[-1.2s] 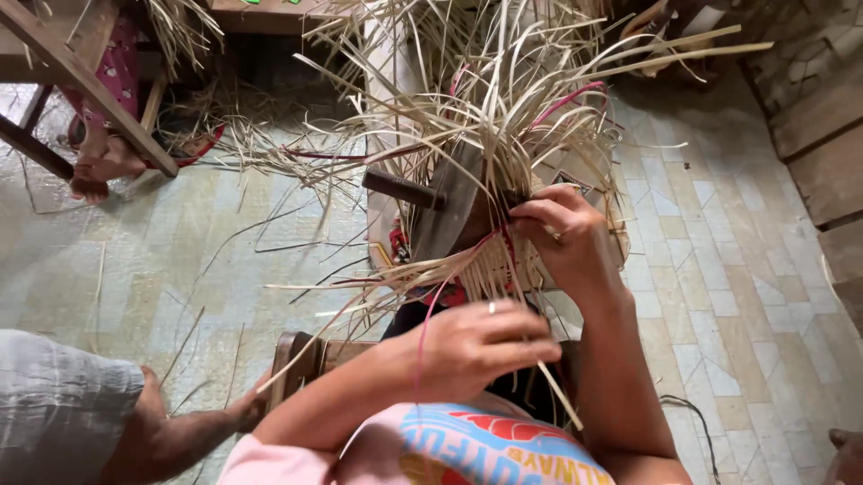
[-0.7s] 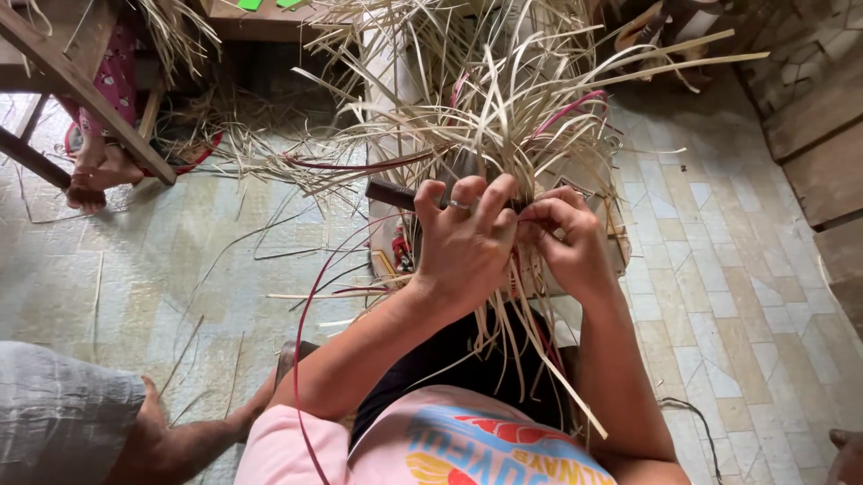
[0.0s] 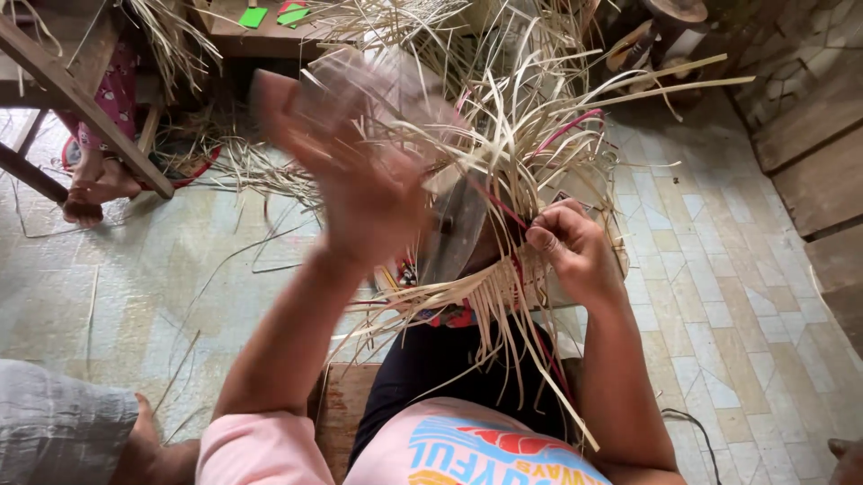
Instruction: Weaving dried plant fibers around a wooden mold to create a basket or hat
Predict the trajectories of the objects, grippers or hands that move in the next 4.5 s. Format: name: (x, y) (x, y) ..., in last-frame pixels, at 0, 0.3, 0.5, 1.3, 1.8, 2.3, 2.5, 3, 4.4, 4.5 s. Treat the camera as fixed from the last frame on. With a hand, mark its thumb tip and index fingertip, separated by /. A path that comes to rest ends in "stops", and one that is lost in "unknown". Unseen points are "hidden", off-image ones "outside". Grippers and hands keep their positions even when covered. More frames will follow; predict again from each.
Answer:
red dyed fiber strand: (494, 201) (372, 216) (406, 221) (433, 152) (407, 232) (428, 252) (406, 256) (521, 238) (494, 264) (490, 268)
left hand: (402, 163)/(271, 88) (532, 214)/(539, 223) (531, 216)/(535, 219) (310, 25)/(320, 8) (504, 270)/(515, 254) (525, 259)/(528, 262) (496, 266)/(501, 268) (497, 261)/(480, 245) (489, 257)/(495, 232) (493, 255)/(501, 237)
right hand: (529, 233)/(535, 239) (544, 232)/(541, 229) (544, 233)/(542, 230) (538, 236)/(537, 239) (516, 243)/(517, 237) (565, 254)/(545, 229) (561, 239)/(548, 225) (535, 219)/(545, 210) (508, 240)/(506, 230) (501, 241)/(503, 225)

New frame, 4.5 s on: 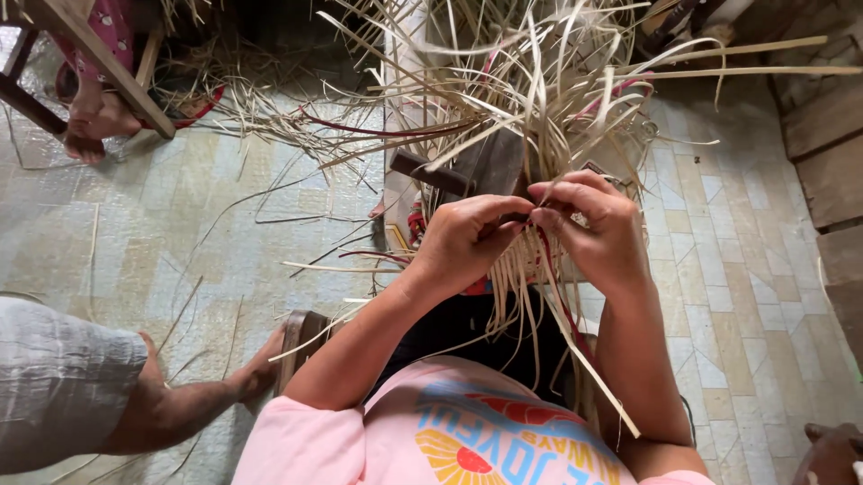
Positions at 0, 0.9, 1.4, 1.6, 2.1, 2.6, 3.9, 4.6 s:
red dyed fiber strand: (543, 242) (526, 253) (525, 240) (526, 237) (547, 263) stops
pale dried fiber strip: (573, 155) (585, 145) (614, 146) (629, 153) (617, 257) (592, 249) (679, 228) (488, 188)
left hand: (523, 225)/(534, 207) (517, 222)/(522, 215) (511, 229)/(503, 194) (511, 230)/(505, 194) (508, 232)/(510, 189) (507, 233)/(508, 182) (526, 225)/(542, 163) (517, 219)/(555, 151)
right hand: (533, 211)/(537, 194) (531, 222)/(533, 208) (516, 197)/(517, 188) (515, 203)/(516, 196) (545, 285)/(542, 277) (617, 256)/(635, 252) (557, 226)/(552, 213) (540, 199)/(536, 181)

